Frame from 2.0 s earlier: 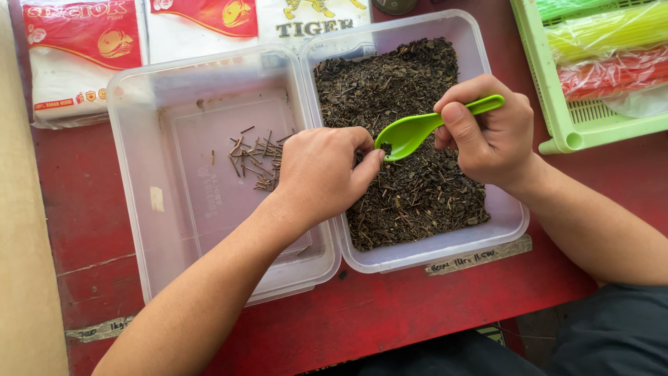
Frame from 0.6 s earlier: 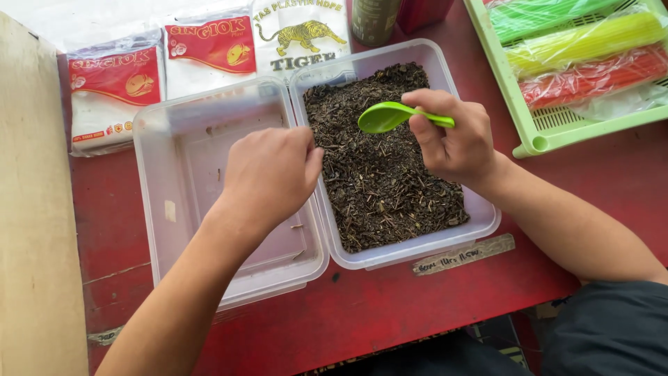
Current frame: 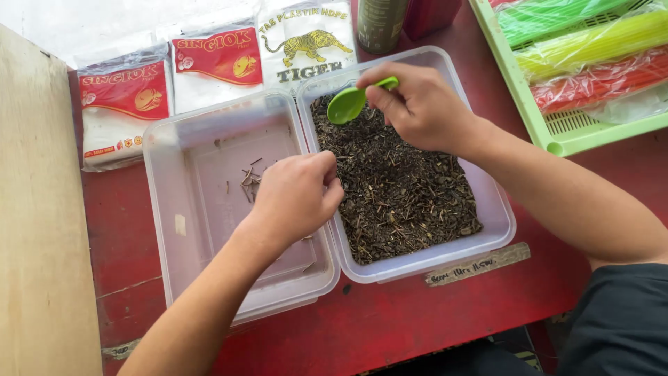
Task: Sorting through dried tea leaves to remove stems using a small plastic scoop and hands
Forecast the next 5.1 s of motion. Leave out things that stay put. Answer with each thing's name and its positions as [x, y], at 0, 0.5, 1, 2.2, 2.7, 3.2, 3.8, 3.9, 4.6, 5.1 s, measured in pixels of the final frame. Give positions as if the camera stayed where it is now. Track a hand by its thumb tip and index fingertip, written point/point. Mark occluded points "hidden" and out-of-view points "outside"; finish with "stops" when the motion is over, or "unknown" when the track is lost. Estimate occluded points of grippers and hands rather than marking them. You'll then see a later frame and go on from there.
small green plastic scoop: [355, 99] [372, 82] [408, 113] [394, 138] [395, 136] [394, 135] [397, 133] [397, 130] [401, 130] [401, 125]
left hand: [333, 183]/[323, 187] [333, 185]/[324, 185] [332, 181]/[324, 183] [359, 179]/[364, 166] [361, 179]/[367, 163] [363, 178]/[366, 163] [364, 178]/[369, 159] [365, 178]/[370, 156] [378, 154]/[355, 165] [364, 152]/[359, 160]
right hand: [370, 92]/[360, 87] [387, 84]/[380, 73] [417, 115]/[414, 110] [413, 127]/[405, 129] [415, 119]/[406, 122] [414, 116]/[406, 122] [417, 106]/[407, 116] [420, 103]/[408, 112] [431, 106]/[418, 113] [431, 107]/[418, 112]

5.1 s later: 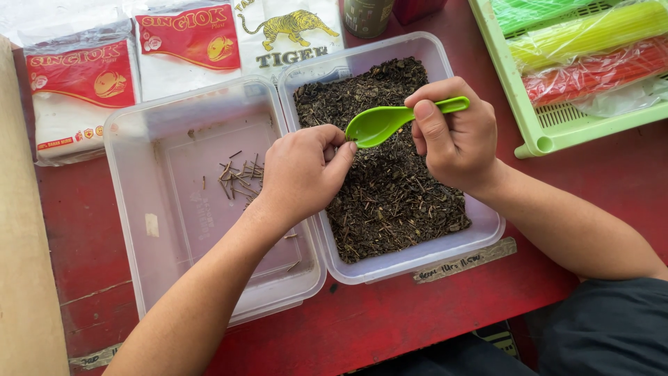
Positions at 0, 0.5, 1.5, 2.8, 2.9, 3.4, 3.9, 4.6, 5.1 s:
small green plastic scoop: [392, 119] [392, 112] [377, 141] [355, 92] [357, 97] [365, 111] [369, 119] [372, 117] [376, 125]
left hand: [352, 147]/[347, 155] [346, 145]/[347, 150] [268, 187]/[256, 195] [320, 168]/[314, 144] [318, 167]/[314, 144] [324, 163]/[318, 144] [329, 161]/[323, 141] [332, 163]/[332, 141] [335, 169]/[325, 161]
right hand: [425, 100]/[411, 105] [409, 127]/[400, 114] [396, 142]/[383, 134] [362, 66]/[365, 74] [367, 72]/[369, 79] [375, 82]/[375, 91] [380, 89]/[380, 98] [385, 94]/[383, 97] [390, 130]/[386, 129]

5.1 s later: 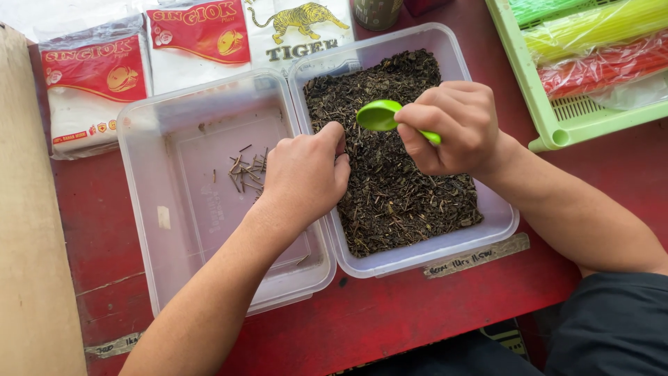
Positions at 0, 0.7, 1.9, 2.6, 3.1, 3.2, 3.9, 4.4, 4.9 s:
small green plastic scoop: [388, 116] [386, 135] [385, 128] [388, 124] [392, 114] [394, 119] [389, 122] [376, 123] [388, 149]
left hand: [345, 162]/[335, 154] [343, 168]/[348, 152] [356, 166]/[337, 163] [344, 159]/[338, 160] [336, 147]/[328, 160] [317, 133]/[308, 148] [333, 154]/[319, 160] [332, 144]/[323, 145] [342, 156]/[326, 154]
right hand: [402, 121]/[398, 120] [398, 100]/[392, 106] [398, 95]/[398, 105] [405, 103]/[401, 105] [411, 84]/[407, 92] [411, 90]/[408, 98] [410, 110]/[398, 108] [396, 140]/[382, 129] [407, 144]/[398, 143]

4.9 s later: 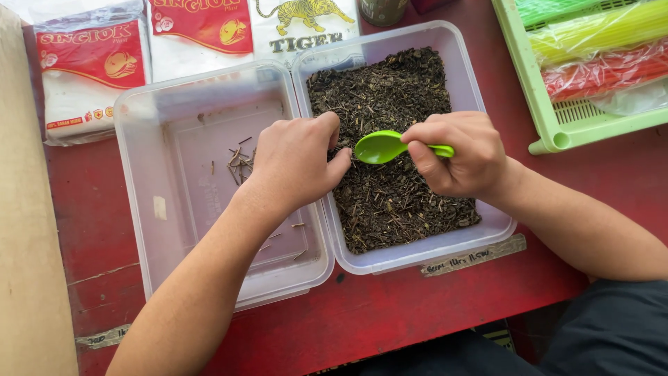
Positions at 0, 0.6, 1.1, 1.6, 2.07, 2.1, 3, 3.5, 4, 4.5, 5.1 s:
small green plastic scoop: [391, 145] [400, 138] [394, 140] [394, 132] [410, 123] [408, 123] [387, 125] [405, 109] [412, 103] [402, 158] [412, 142]
left hand: [344, 152]/[328, 149] [348, 161]/[328, 152] [352, 151]/[329, 149] [354, 149]/[329, 148] [341, 143]/[329, 146] [341, 144]/[329, 147] [340, 146]/[329, 147] [340, 143]/[329, 145] [338, 146]/[328, 147] [332, 142]/[322, 148] [333, 142]/[323, 146]
right hand: [411, 141]/[401, 140] [415, 122]/[408, 126] [407, 117]/[401, 125] [412, 100]/[403, 117] [420, 125]/[419, 124] [418, 127]/[417, 124] [402, 108]/[398, 114] [432, 95]/[422, 97] [425, 104]/[421, 100] [420, 169]/[409, 156] [425, 149]/[417, 140]

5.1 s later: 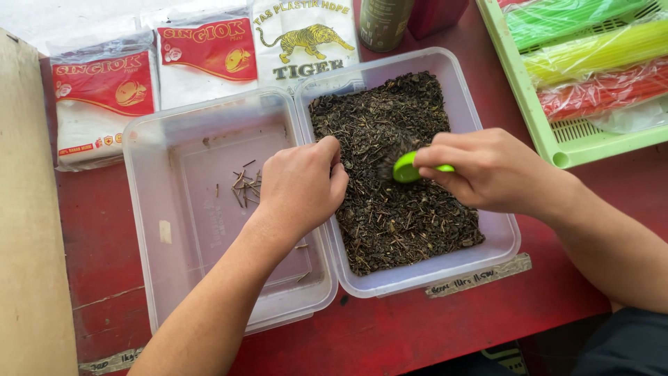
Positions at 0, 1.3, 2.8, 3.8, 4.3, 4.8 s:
small green plastic scoop: [412, 166] [403, 150] [407, 159] [422, 183] [410, 188] [411, 183]
left hand: [335, 166]/[325, 170] [336, 168]/[328, 168] [342, 169]/[328, 167] [352, 176]/[332, 174] [378, 208]/[366, 188] [387, 199]/[365, 179]
right hand: [425, 173]/[418, 165] [417, 160]/[407, 153] [429, 149]/[412, 153] [432, 169]/[437, 169] [414, 162]/[423, 167] [417, 153]/[420, 157]

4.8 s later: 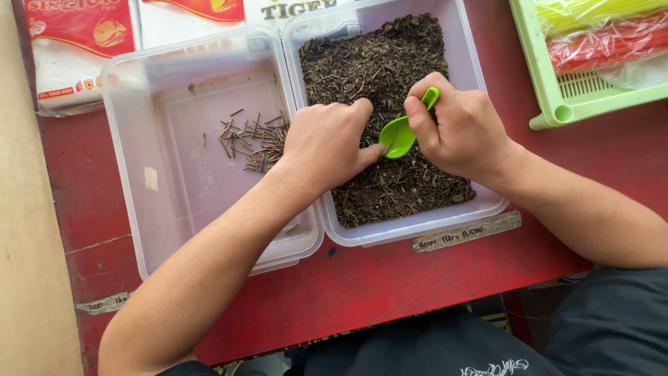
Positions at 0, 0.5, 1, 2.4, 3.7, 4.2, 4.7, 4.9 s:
small green plastic scoop: [403, 132] [412, 107] [412, 117] [415, 83] [389, 66] [379, 79] [391, 94] [384, 99]
left hand: [378, 150]/[356, 128] [373, 126]/[359, 129] [373, 152]/[358, 136] [352, 115]/[342, 118] [343, 94]/[338, 95] [342, 97]/[338, 96] [339, 96]/[335, 98] [337, 93]/[332, 94]
right hand: [411, 98]/[414, 104] [430, 79]/[432, 79] [428, 97]/[428, 101] [438, 87]/[425, 80] [413, 87]/[395, 67] [405, 99]/[387, 81] [416, 101]/[400, 87] [405, 110]/[391, 100]

